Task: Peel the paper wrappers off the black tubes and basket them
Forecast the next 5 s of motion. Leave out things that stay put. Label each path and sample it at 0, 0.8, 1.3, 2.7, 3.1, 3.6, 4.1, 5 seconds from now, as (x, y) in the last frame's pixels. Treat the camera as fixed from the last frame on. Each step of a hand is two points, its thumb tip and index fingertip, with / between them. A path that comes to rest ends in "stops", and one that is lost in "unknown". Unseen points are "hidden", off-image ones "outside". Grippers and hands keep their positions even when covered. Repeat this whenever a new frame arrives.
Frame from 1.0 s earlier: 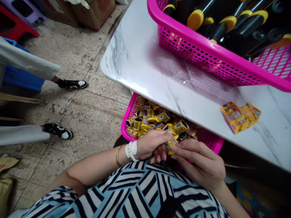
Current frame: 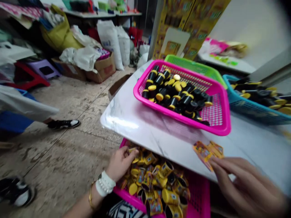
yellow printed wrapper: hidden hidden hidden (171, 172) (171, 171) (165, 167) (158, 157) (153, 149)
left hand: (138, 150)/(130, 160) (129, 154)/(127, 153) (129, 155)/(130, 149) (170, 178)/(166, 179) (169, 174)/(167, 172) (165, 171)/(164, 168) (158, 155)/(156, 161) (153, 146)/(149, 147)
right hand: (213, 167)/(213, 160) (195, 120)/(199, 117) (240, 139)/(236, 135) (176, 167)/(179, 184) (177, 167)/(179, 184) (172, 167)/(174, 182) (170, 147)/(170, 157) (192, 121)/(189, 107)

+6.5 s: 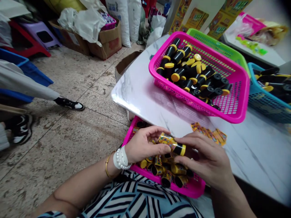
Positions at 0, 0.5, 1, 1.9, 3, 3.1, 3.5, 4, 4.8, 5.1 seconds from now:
yellow printed wrapper: (167, 141) (166, 141) (166, 142) (194, 117) (190, 118) (191, 117) (180, 141) hidden hidden hidden
black tube with yellow cap: (175, 147) (170, 143) (170, 145) (196, 119) (191, 120) (192, 118) (180, 143) hidden hidden hidden
yellow printed wrapper: hidden hidden hidden hidden hidden hidden (207, 126) (199, 126) (214, 120) (199, 118)
left hand: (172, 151)/(169, 135) (178, 148)/(175, 140) (174, 145)/(173, 139) (202, 120)/(194, 114) (204, 106)/(184, 121) (205, 107)/(186, 122) (203, 115)/(189, 115) (194, 120)/(186, 122) (204, 118)/(199, 124) (201, 121)/(197, 119)
right hand: (176, 155)/(177, 142) (177, 154)/(178, 143) (177, 153)/(179, 143) (195, 127)/(205, 117) (192, 120)/(195, 117) (193, 121)/(195, 121) (187, 152)/(186, 145) (202, 129)/(198, 130) (219, 120)/(206, 128) (199, 124)/(195, 128)

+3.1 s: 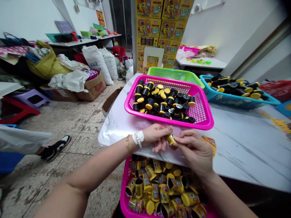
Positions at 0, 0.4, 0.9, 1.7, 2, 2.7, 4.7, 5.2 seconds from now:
yellow printed wrapper: (171, 140) (169, 169) hidden hidden hidden hidden hidden hidden
black tube with yellow cap: (172, 141) (170, 171) hidden hidden hidden hidden hidden hidden
yellow printed wrapper: hidden (187, 143) (186, 143) (184, 140) (173, 142) (159, 131) (161, 135) (162, 133)
black tube with yellow cap: hidden hidden hidden hidden hidden hidden (175, 134) (186, 131)
left hand: (176, 129)/(171, 144) (178, 136)/(172, 136) (178, 139)/(173, 143) (175, 143)/(176, 148) (175, 145)/(173, 143) (156, 130)/(155, 132) (160, 131)/(157, 135) (159, 131)/(157, 135)
right hand: (175, 143)/(175, 143) (180, 179)/(175, 173) (190, 145)/(188, 146) (190, 137)/(187, 146) (178, 146)/(177, 150) (161, 99)/(160, 94) (172, 136)/(175, 132) (185, 134)/(186, 126)

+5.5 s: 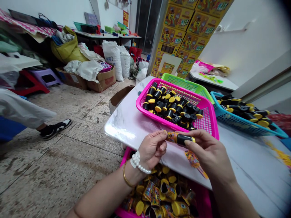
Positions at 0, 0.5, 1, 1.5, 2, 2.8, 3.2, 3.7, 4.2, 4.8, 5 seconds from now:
yellow printed wrapper: (172, 137) (172, 144) (165, 152) (170, 160) (166, 171) (164, 188) hidden hidden hidden hidden hidden
black tube with yellow cap: (185, 140) (180, 146) (168, 153) (173, 162) (168, 172) (165, 190) hidden hidden hidden hidden hidden
yellow printed wrapper: hidden hidden hidden hidden hidden (190, 157) (193, 155) (177, 157) (178, 153) (174, 152) (171, 143)
left hand: (170, 133)/(166, 137) (171, 150)/(166, 132) (174, 156)/(174, 148) (176, 166)/(175, 155) (172, 174)/(170, 171) (167, 179)/(165, 185) (155, 168)/(152, 164) (175, 154)/(175, 160) (172, 154)/(173, 155) (173, 153)/(171, 156) (171, 143)/(168, 147)
right hand: (183, 140)/(185, 137) (177, 152)/(181, 140) (176, 159)/(174, 146) (180, 170)/(179, 158) (172, 178)/(170, 167) (173, 192)/(172, 182) (193, 155)/(193, 157) (180, 158)/(180, 151) (182, 156)/(181, 165) (175, 157)/(175, 168) (176, 148)/(173, 153)

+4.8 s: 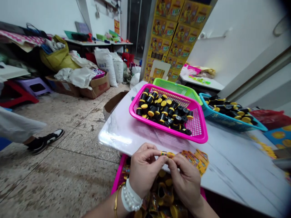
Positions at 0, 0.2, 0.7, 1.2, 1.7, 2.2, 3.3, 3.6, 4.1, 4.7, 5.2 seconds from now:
yellow printed wrapper: (167, 155) (163, 147) (169, 134) (166, 140) (186, 148) (189, 160) (174, 170) (172, 177) (169, 180) hidden hidden
black tube with yellow cap: hidden hidden hidden (196, 131) (195, 154) (189, 161) (175, 170) (175, 178) (171, 182) hidden hidden
yellow printed wrapper: hidden hidden hidden hidden hidden hidden hidden hidden (186, 159) (187, 156) (173, 174)
left hand: (167, 157)/(165, 159) (164, 147)/(162, 151) (169, 131)/(167, 134) (167, 136)/(162, 139) (186, 144)/(174, 145) (185, 154)/(174, 148) (181, 177)/(182, 168) (178, 167)/(171, 175) (173, 173)/(168, 183) (153, 171)/(147, 173) (173, 170)/(170, 176)
right hand: (169, 160)/(169, 171) (169, 151)/(167, 157) (182, 123)/(179, 117) (191, 136)/(191, 117) (193, 157)/(191, 145) (187, 166)/(190, 156) (179, 176)/(180, 171) (177, 179)/(175, 170) (175, 187)/(176, 185) (189, 159)/(188, 159) (174, 174)/(174, 163)

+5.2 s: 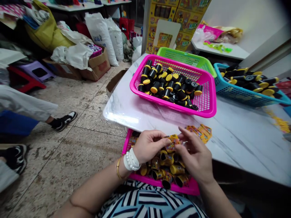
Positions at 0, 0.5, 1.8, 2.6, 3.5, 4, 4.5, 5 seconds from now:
yellow printed wrapper: (172, 143) (173, 135) (155, 116) (160, 123) (159, 120) (160, 120) (159, 126) (161, 123)
black tube with yellow cap: hidden hidden (188, 102) (173, 126) (175, 122) (174, 123) (174, 129) (176, 127)
left hand: (173, 140)/(170, 144) (167, 134)/(167, 138) (157, 115)/(155, 117) (163, 119)/(163, 125) (161, 118)/(161, 122) (162, 118)/(162, 120) (160, 123)/(160, 128) (163, 121)/(162, 125)
right hand: (174, 143)/(174, 134) (179, 134)/(177, 144) (182, 108)/(181, 99) (174, 127)/(177, 127) (175, 126)/(176, 114) (174, 124)/(172, 115) (172, 130)/(170, 125) (174, 127)/(171, 120)

